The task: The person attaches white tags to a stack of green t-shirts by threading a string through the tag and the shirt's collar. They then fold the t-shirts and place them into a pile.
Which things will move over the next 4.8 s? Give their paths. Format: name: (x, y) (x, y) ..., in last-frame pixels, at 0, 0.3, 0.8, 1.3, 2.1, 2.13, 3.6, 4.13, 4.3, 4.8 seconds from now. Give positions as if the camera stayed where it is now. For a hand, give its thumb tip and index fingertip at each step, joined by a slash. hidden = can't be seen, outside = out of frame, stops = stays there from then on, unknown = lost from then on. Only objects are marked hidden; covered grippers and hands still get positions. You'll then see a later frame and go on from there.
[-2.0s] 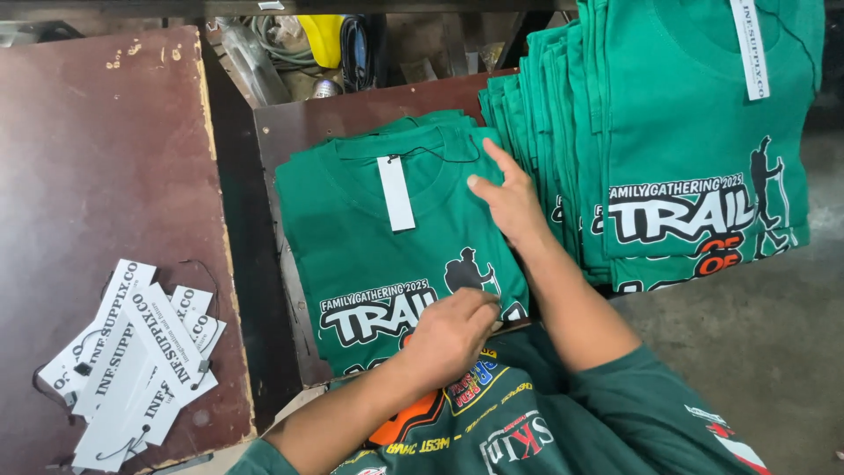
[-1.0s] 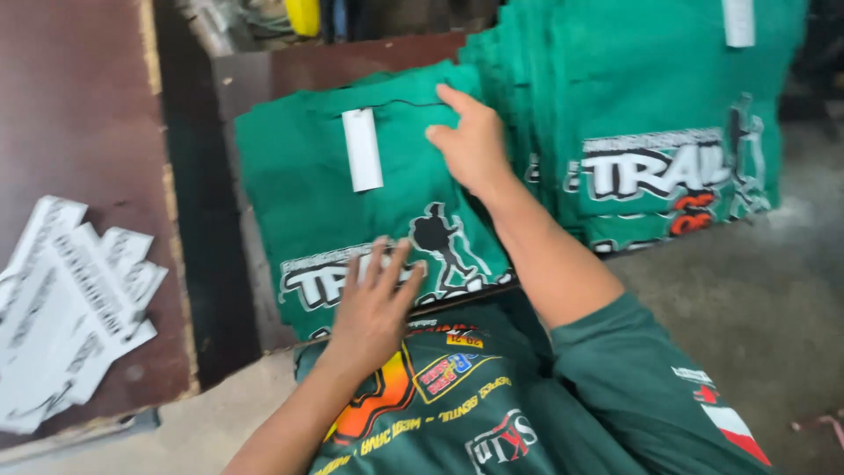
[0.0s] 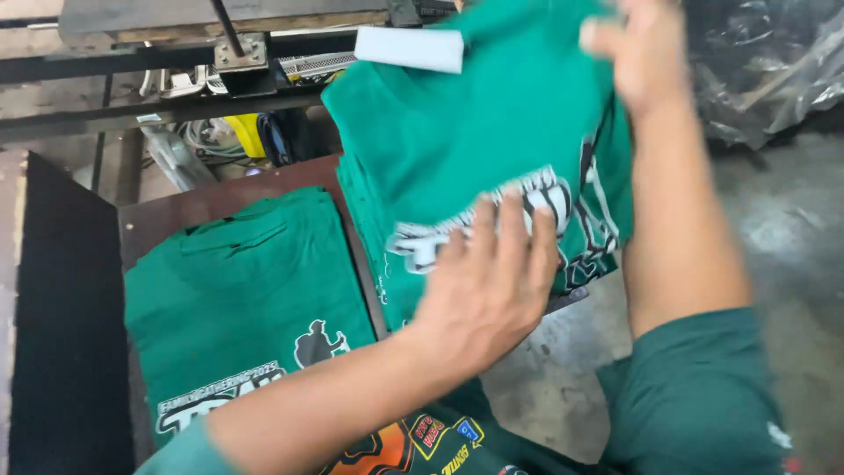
folded green t-shirt with tag: (481, 145) (474, 174) (480, 184) (493, 170) (471, 190) (470, 190) (418, 214) stops
white hang tag with black string: hidden hidden hidden hidden hidden hidden (42, 409) outside outside (215, 309)
left hand: (545, 245)/(544, 210) (504, 244)/(465, 182) (368, 99)/(355, 108) (512, 243)/(505, 181) (465, 128)/(429, 72) (464, 128)/(428, 71) outside outside outside (149, 328)/(158, 341)
right hand: (580, 40)/outside (561, 117)/(568, 80) (560, 117)/(569, 79) (565, 121)/(587, 67) (505, 120)/(513, 77) (504, 120)/(511, 77) (133, 387)/(117, 380) (179, 366)/(162, 358) (166, 387)/(145, 363) (274, 369)/(264, 371)

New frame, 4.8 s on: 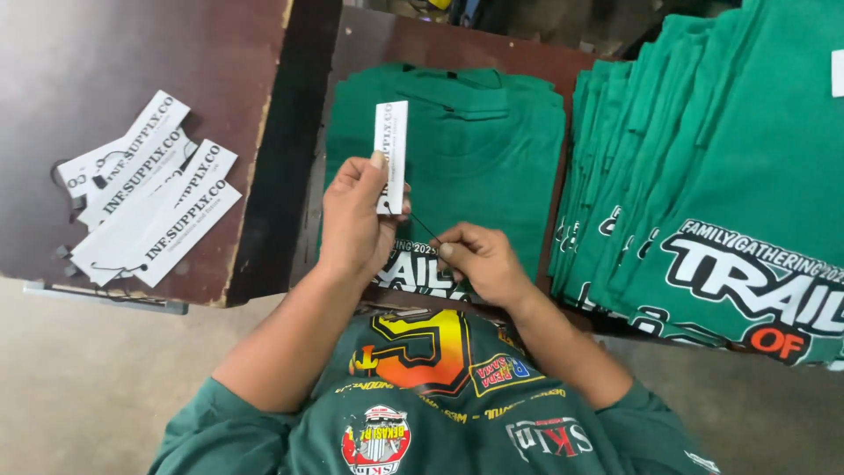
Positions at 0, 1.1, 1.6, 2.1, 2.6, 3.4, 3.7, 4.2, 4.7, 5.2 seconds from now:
white hang tag with black string: (390, 157) (368, 154) (370, 158) (370, 157) (369, 157) (361, 149) stops
left hand: (379, 156)/(377, 172) (373, 174)/(325, 146) (464, 242)/(461, 239) (461, 254)/(456, 233) (466, 259)/(461, 252) (438, 108)/(433, 110) (440, 120)/(431, 122) (436, 115)/(428, 119) (434, 98)/(430, 98) (435, 102)/(428, 102)
right hand: (442, 251)/(434, 248) (498, 232)/(491, 221) (475, 251)/(473, 245) (468, 241)/(472, 228) (469, 244)/(477, 240) (466, 102)/(462, 92) (461, 115)/(464, 96) (483, 82)/(485, 70) (463, 114)/(464, 109) (453, 111)/(458, 106)

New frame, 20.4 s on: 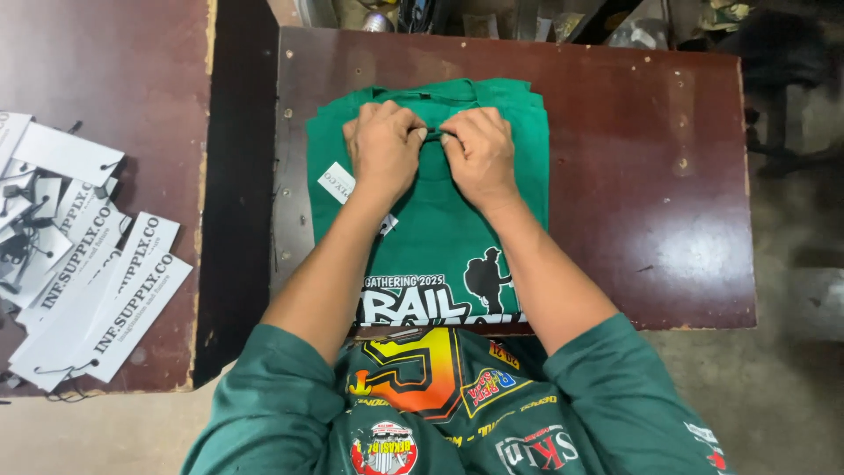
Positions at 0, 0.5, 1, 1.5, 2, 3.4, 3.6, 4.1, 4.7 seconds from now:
white hang tag with black string: (342, 186) (340, 180) (341, 180) (342, 180) (341, 179) (345, 184) (376, 197) (418, 174) (436, 130)
left hand: (422, 134)/(416, 132) (415, 125)/(416, 128) (420, 129)/(417, 133) (424, 129)/(421, 130) (427, 130)/(423, 130) (427, 120)/(420, 124) (418, 120)/(421, 119) (429, 120)/(426, 114) (458, 157)/(448, 127)
right hand: (444, 137)/(443, 133) (450, 134)/(446, 134) (447, 132)/(445, 132) (444, 132)/(445, 134) (446, 128)/(445, 126) (462, 120)/(461, 123) (532, 121)/(532, 122) (593, 164)/(587, 164) (581, 160)/(581, 166)

